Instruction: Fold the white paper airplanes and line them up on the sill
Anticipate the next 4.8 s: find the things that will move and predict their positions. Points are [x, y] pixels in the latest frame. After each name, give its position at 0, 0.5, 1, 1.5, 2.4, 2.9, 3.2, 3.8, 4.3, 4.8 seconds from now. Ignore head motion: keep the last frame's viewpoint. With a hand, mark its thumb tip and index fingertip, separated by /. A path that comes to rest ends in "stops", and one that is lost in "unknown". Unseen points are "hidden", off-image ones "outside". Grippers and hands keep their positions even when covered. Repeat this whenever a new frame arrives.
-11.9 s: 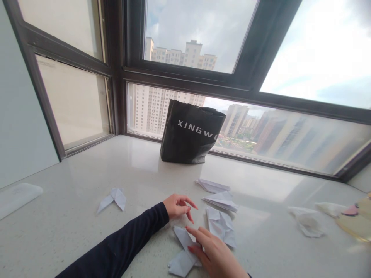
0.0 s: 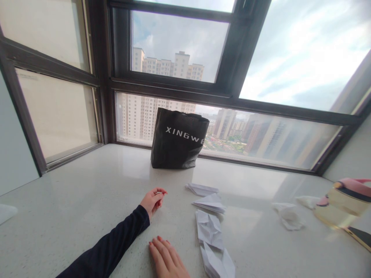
right hand: [159, 269]/[149, 246] [157, 267]/[148, 245] [159, 268]/[149, 244] [158, 268]/[149, 244] [160, 268]/[150, 244] [153, 266]/[148, 246] [157, 267]/[149, 244] [158, 267]/[149, 244] [154, 263]/[148, 245] [160, 269]/[149, 244]

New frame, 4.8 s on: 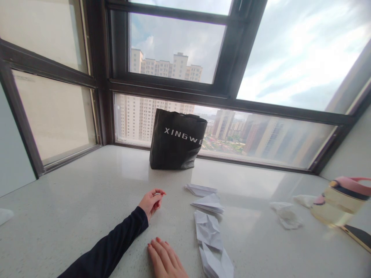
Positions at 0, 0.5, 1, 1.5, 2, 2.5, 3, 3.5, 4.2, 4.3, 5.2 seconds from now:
right hand: [159, 271]/[148, 246] [156, 269]/[146, 247] [158, 268]/[149, 247] [159, 270]/[149, 244] [156, 268]/[147, 245] [152, 266]/[147, 248] [157, 269]/[147, 246] stops

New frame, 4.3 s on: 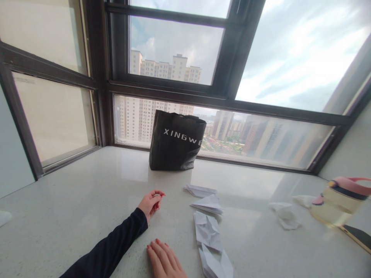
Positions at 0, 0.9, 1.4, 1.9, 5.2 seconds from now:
white paper airplane: [208, 204] [208, 204] [208, 204] [208, 204] [177, 204]

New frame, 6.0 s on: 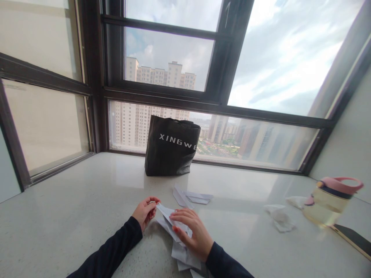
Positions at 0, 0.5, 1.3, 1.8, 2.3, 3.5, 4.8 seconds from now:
white paper airplane: [168, 215] [168, 222] [172, 234] [173, 231] [173, 231] [173, 231] [157, 215]
narrow white paper airplane: [198, 198] [198, 198] [198, 198] [194, 198] [187, 201] [183, 204] [171, 203]
slim white paper airplane: [181, 198] [181, 198] [181, 198] [181, 198] [168, 198] [164, 199] [151, 194]
squarish folded white paper: [182, 252] [182, 252] [182, 252] [182, 252] [182, 252] [182, 252] [170, 218]
angular folded white paper: [196, 273] [196, 273] [196, 273] [196, 273] [196, 273] [196, 273] [182, 243]
right hand: [174, 230]/[169, 222] [171, 244]/[168, 219] [177, 225]/[172, 232] [199, 199]/[200, 192] [197, 202]/[195, 197] [196, 202]/[191, 196] [184, 227]/[177, 219]

